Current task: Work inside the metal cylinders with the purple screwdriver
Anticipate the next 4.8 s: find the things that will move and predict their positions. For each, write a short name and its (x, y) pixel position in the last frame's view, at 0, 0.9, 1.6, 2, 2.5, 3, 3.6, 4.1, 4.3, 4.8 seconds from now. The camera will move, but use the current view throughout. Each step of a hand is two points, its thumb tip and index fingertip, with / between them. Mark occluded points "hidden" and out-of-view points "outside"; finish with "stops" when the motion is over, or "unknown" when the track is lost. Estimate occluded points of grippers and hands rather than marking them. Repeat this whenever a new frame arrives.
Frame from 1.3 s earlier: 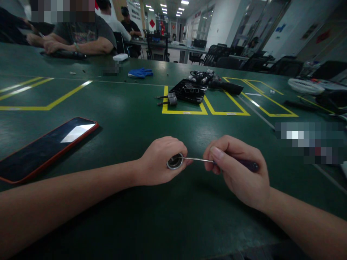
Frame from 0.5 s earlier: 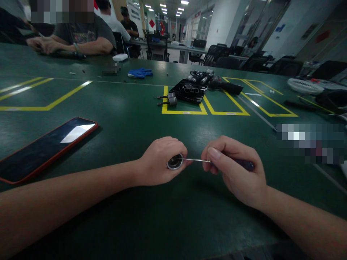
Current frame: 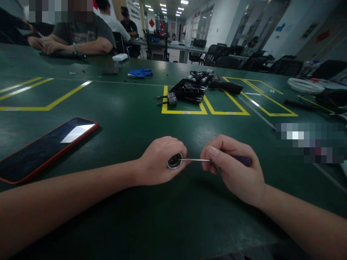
purple-handled screwdriver: (218, 161) (220, 170) (221, 176) (216, 161) (218, 163) (223, 164) (222, 166) (224, 169) (222, 171) (225, 171)
right hand: (209, 150)/(208, 164) (206, 162)/(208, 176) (208, 167)/(206, 180) (206, 151)/(206, 164) (207, 152)/(208, 165) (214, 153)/(214, 166) (209, 157)/(211, 170) (214, 161)/(211, 174) (211, 163)/(210, 176) (216, 161)/(214, 174)

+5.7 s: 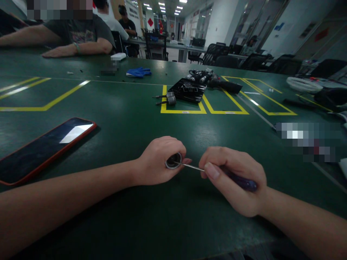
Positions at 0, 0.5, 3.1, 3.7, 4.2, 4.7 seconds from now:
purple-handled screwdriver: (221, 175) (221, 175) hidden (226, 168) hidden hidden
hollow metal cylinder: (173, 161) (174, 161) hidden (173, 177) (171, 177) (170, 173)

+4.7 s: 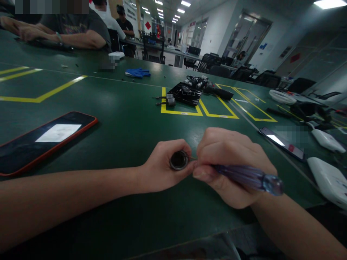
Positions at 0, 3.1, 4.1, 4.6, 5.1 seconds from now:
purple-handled screwdriver: (223, 170) (211, 142) (205, 147) (201, 150) (211, 177)
hollow metal cylinder: (179, 160) (178, 161) (177, 169) (176, 165) hidden
left hand: (199, 165)/(187, 164) (200, 166)/(193, 165) (204, 171)/(197, 166) (206, 171)/(199, 170) unknown
right hand: (195, 175)/(207, 184) (182, 156)/(195, 160) (177, 161)/(190, 168) (176, 166)/(192, 174) (196, 183)/(188, 186)

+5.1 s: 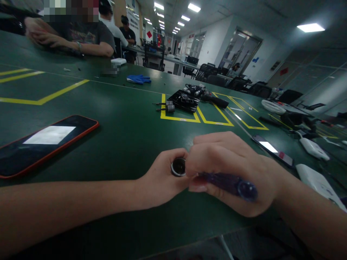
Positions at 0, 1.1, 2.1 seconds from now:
purple-handled screwdriver: (209, 178) (232, 163) (229, 173)
right hand: (197, 183)/(191, 185) (213, 178)/(223, 171) (212, 184)/(222, 178)

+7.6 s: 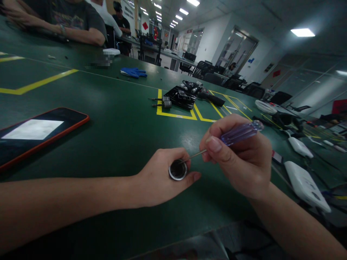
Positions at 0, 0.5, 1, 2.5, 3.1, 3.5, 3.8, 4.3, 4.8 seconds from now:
purple-handled screwdriver: (222, 141) (211, 140) (207, 140) (217, 145) (204, 132) (198, 135) (200, 137) (200, 145) (204, 143)
hollow metal cylinder: (177, 169) (177, 169) (177, 169) hidden (167, 143) (163, 140) (164, 143) (166, 148) (167, 149)
right hand: (207, 143)/(213, 145) (187, 149)/(200, 150) (182, 152)/(195, 152) (199, 155)/(205, 156) (189, 142)/(193, 135) (188, 144)/(187, 134) (186, 143)/(187, 141) (189, 148)/(191, 148) (193, 143)/(195, 146)

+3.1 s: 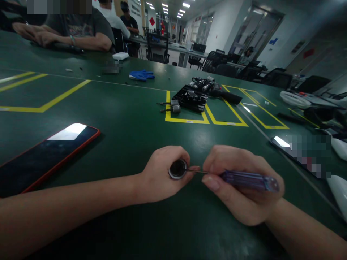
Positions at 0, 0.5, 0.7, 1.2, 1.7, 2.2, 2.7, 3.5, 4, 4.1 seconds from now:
purple-handled screwdriver: (227, 176) (216, 169) (218, 169) (220, 181) (225, 181) (220, 212) (228, 177) (224, 189) (225, 178) (225, 182)
hollow metal cylinder: (177, 168) (172, 164) (174, 166) (176, 171) (177, 171) (179, 172) (182, 176) (182, 173) stops
left hand: (195, 172)/(185, 171) (189, 162)/(181, 163) (189, 167)/(182, 167) (192, 171)/(184, 172) (193, 172)/(184, 172) (193, 172)/(185, 173) (195, 176)/(189, 176) (192, 173)/(188, 173) stops
right hand: (205, 186)/(212, 183) (203, 177)/(202, 173) (200, 174)/(201, 174) (204, 182)/(207, 185) (210, 177)/(212, 184) (200, 199)/(201, 211) (207, 171)/(214, 182) (204, 182)/(209, 193) (204, 173)/(210, 180) (205, 175)/(210, 183)

